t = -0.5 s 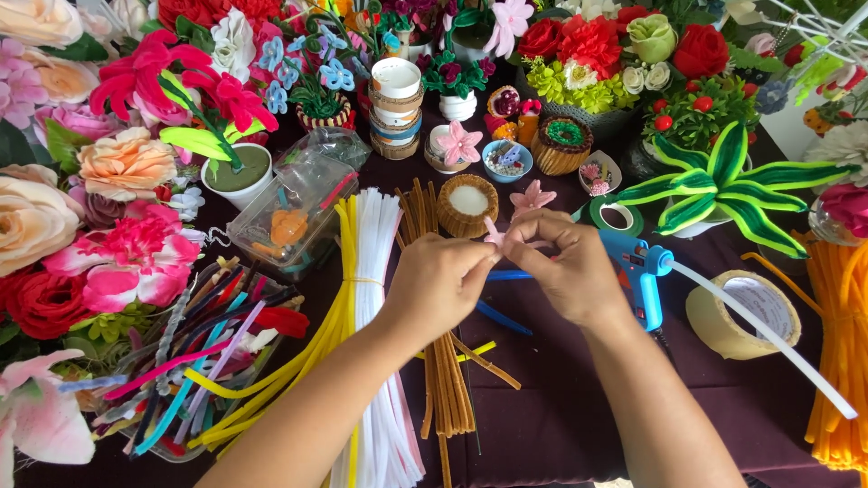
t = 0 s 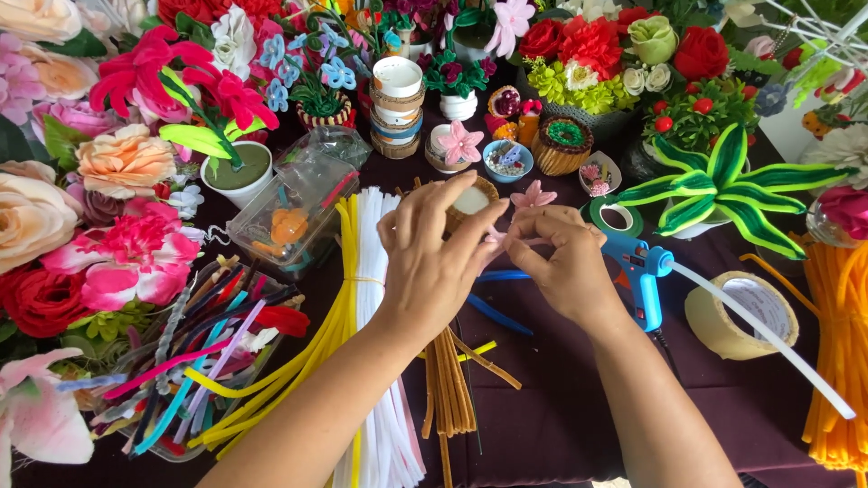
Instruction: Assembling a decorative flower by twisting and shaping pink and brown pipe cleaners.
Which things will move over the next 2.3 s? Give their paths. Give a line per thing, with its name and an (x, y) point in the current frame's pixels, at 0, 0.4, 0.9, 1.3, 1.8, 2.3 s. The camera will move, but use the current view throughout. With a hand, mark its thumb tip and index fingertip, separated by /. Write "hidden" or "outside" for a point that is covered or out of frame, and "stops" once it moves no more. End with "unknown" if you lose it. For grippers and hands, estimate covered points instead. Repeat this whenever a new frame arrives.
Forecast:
pink pipe cleaner piece: (495, 240) (492, 258) (480, 249) (482, 247) (485, 251) (481, 229)
left hand: (489, 238)/(502, 207) (492, 252)/(487, 254) (475, 232)/(486, 235) (477, 232)/(482, 220) (487, 237)/(485, 220) (468, 221)/(467, 214)
right hand: (510, 244)/(511, 243) (501, 246)/(500, 252) (484, 243)/(482, 234) (484, 238)/(482, 234) (487, 237)/(484, 229) (471, 244)/(478, 211)

